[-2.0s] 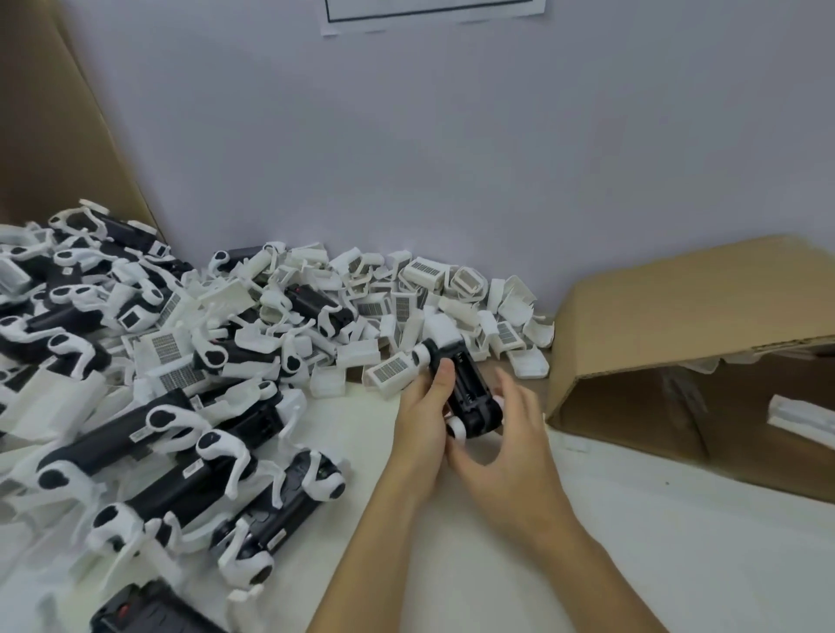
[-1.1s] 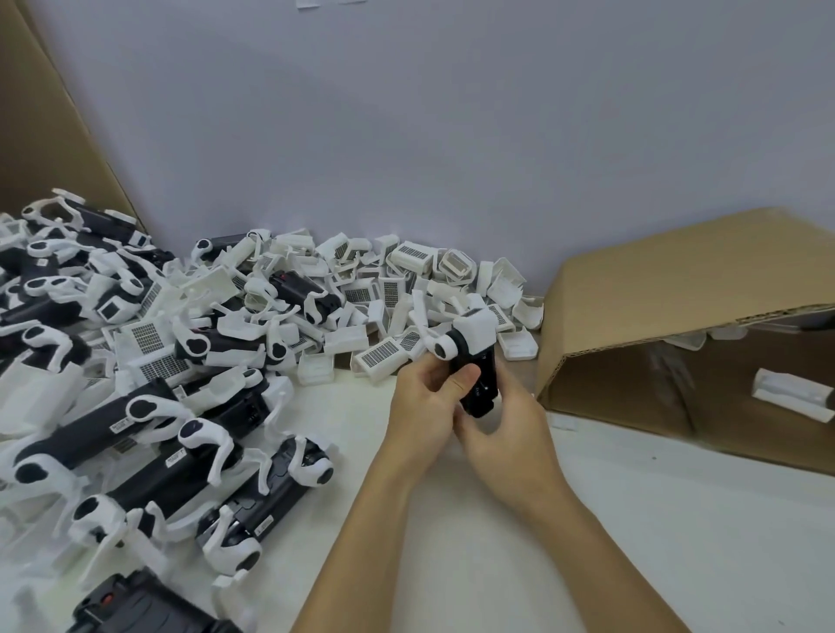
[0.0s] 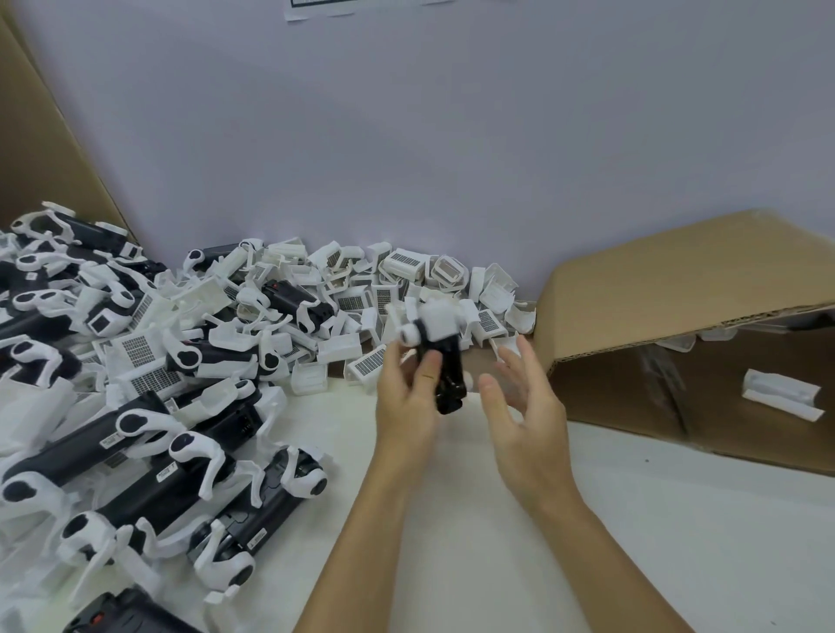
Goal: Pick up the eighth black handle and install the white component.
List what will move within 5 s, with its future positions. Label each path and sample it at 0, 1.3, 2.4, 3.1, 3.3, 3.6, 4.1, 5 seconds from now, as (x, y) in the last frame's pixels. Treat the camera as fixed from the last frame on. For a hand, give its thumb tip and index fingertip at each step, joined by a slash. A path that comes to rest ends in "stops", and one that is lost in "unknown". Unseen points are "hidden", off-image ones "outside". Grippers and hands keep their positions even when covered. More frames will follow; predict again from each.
left hand: (428, 354)/(429, 341) (422, 345)/(435, 349) (430, 346)/(446, 344) (431, 348)/(447, 346) (429, 348)/(446, 343) (428, 350)/(445, 342) (427, 350)/(444, 346) (423, 348)/(446, 358)
right hand: (477, 380)/(513, 331) (442, 402)/(434, 386) (451, 398)/(442, 384) (454, 411)/(442, 383) (453, 407)/(443, 382) (450, 403)/(442, 383) (450, 407)/(442, 379) (458, 392)/(457, 372)

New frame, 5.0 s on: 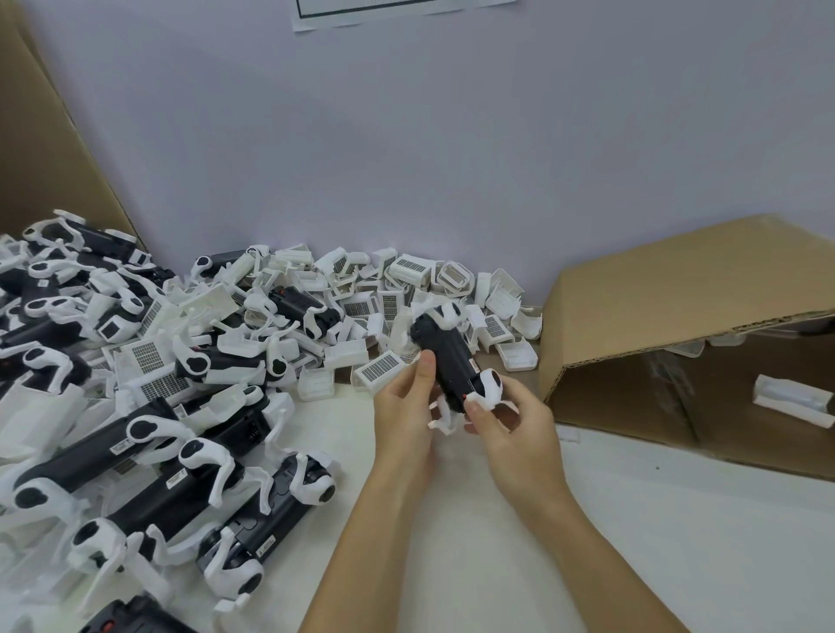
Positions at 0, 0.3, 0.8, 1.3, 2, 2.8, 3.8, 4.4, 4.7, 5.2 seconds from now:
black handle with white legs: (450, 362) (457, 357) (422, 374) (428, 377) (418, 373) (414, 376) (474, 386) (486, 393) stops
white cover with grid pattern: (517, 355) (517, 355) (517, 355) (495, 347) (493, 377) (488, 419) (490, 382) (486, 391) (482, 395) (482, 386)
left hand: (430, 354)/(453, 364) (426, 366)/(456, 367) (417, 355)/(438, 367) (426, 357)/(440, 360) (416, 356)/(430, 360) (411, 358)/(424, 363) (466, 373)/(491, 367) (491, 367)/(498, 370) (466, 364)/(489, 383) (472, 374)/(492, 367)
right hand: (465, 398)/(465, 378) (482, 399)/(481, 363) (488, 405)/(461, 370) (486, 345)/(488, 345) (474, 378)/(489, 353) (460, 419)/(472, 413) (470, 374)/(484, 368) (500, 360)/(467, 377) (496, 362)/(470, 386) (494, 370)/(470, 368)

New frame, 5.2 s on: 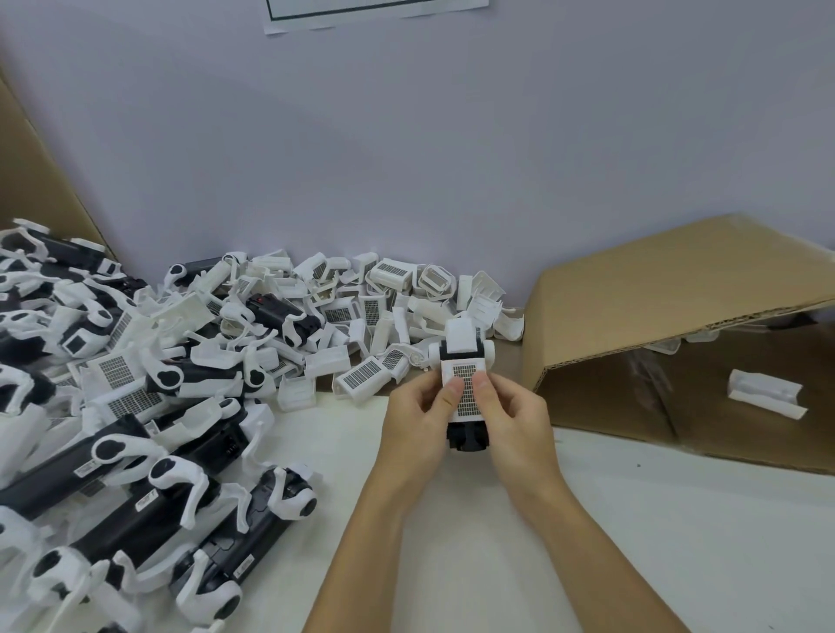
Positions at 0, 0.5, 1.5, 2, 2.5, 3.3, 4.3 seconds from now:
black handle with white legs: (465, 393) (464, 392) (455, 386) (428, 370) (414, 361) (455, 363) (751, 177)
white cover with grid pattern: (465, 390) (464, 389) (455, 384) (407, 367) (422, 361) (447, 352) hidden
left hand: (454, 378)/(474, 371) (461, 392)/(475, 369) (453, 365)/(463, 360) (430, 366)/(441, 369) (410, 357)/(434, 348) (389, 345)/(396, 358) (361, 361)/(376, 348)
right hand: (476, 373)/(453, 372) (475, 385)/(451, 368) (460, 385)/(453, 354) (477, 400)/(452, 355) (499, 392)/(474, 361) (473, 372)/(454, 378) (752, 196)/(667, 191)

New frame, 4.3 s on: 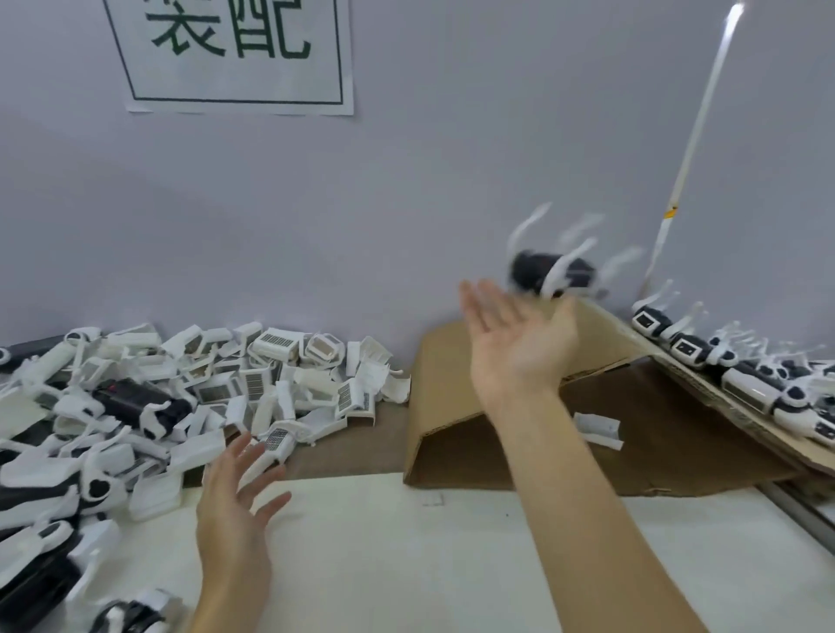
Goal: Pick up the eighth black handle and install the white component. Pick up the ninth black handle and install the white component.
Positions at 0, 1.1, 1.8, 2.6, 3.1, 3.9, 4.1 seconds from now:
black handle with white legs: (138, 405) (138, 405) (168, 359) (307, 481) (332, 447) (342, 448) (340, 445)
left hand: (234, 450)/(252, 433) (287, 397)/(279, 387) (146, 324)/(153, 346) (224, 465)/(272, 460) (339, 435)/(349, 438) (347, 445)/(350, 432) (356, 462)/(357, 430)
right hand: (553, 288)/(501, 279) (372, 486)/(347, 495) (374, 480)/(350, 487) (303, 540)/(314, 467) (323, 501)/(370, 421) (332, 496)/(347, 433) (345, 482)/(385, 406)

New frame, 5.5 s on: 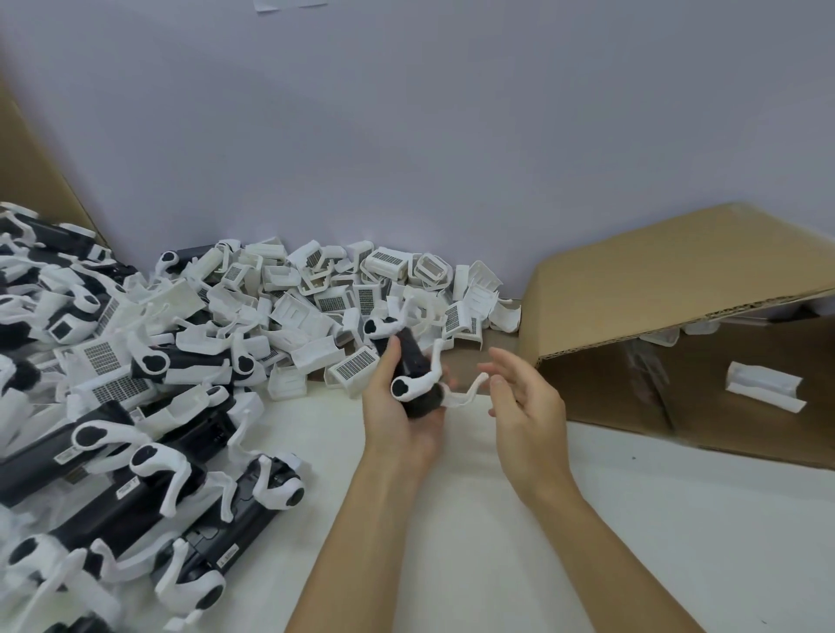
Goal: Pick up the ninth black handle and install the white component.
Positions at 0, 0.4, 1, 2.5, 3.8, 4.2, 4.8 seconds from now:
black handle with white legs: (410, 371) (418, 352) (445, 360) (451, 359) (423, 370) (427, 360) (454, 349)
left hand: (407, 336)/(428, 342) (414, 354)/(426, 342) (425, 353)/(454, 348) (437, 352)/(465, 349) (429, 346)/(453, 348) (422, 327)/(415, 350) (441, 334)/(464, 349)
right hand: (494, 377)/(484, 349) (461, 398)/(451, 360) (458, 394)/(456, 362) (466, 404)/(463, 362) (471, 394)/(472, 345) (438, 397)/(446, 357) (472, 372)/(457, 352)

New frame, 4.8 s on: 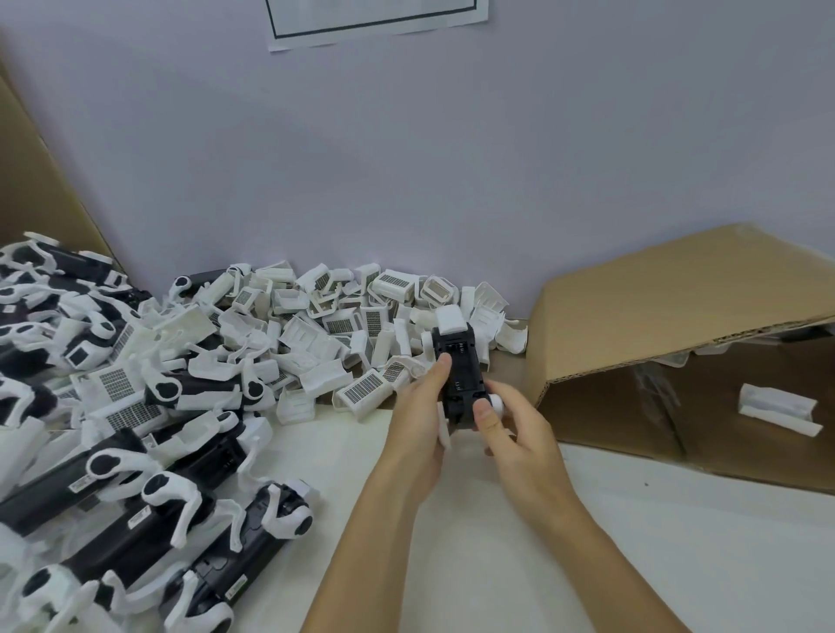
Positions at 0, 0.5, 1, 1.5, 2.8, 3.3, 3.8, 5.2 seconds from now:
black handle with white legs: (461, 373) (315, 363) (293, 367) (424, 373) (461, 395) (474, 401) stops
white cover with grid pattern: (364, 392) (364, 392) (363, 371) (480, 391) (463, 396) (475, 401) (478, 399) (479, 394)
left hand: (448, 358)/(471, 373) (292, 353)/(320, 356) (277, 359)/(303, 367) (428, 367)/(431, 345) (450, 375)/(470, 368) (466, 370)/(490, 379) stops
right hand: (479, 398)/(464, 377) (433, 414)/(423, 385) (368, 389)/(374, 355) (475, 393)/(470, 385) (476, 387)/(455, 376) (486, 372)/(457, 386) (490, 368)/(461, 402) (489, 369)/(467, 396)

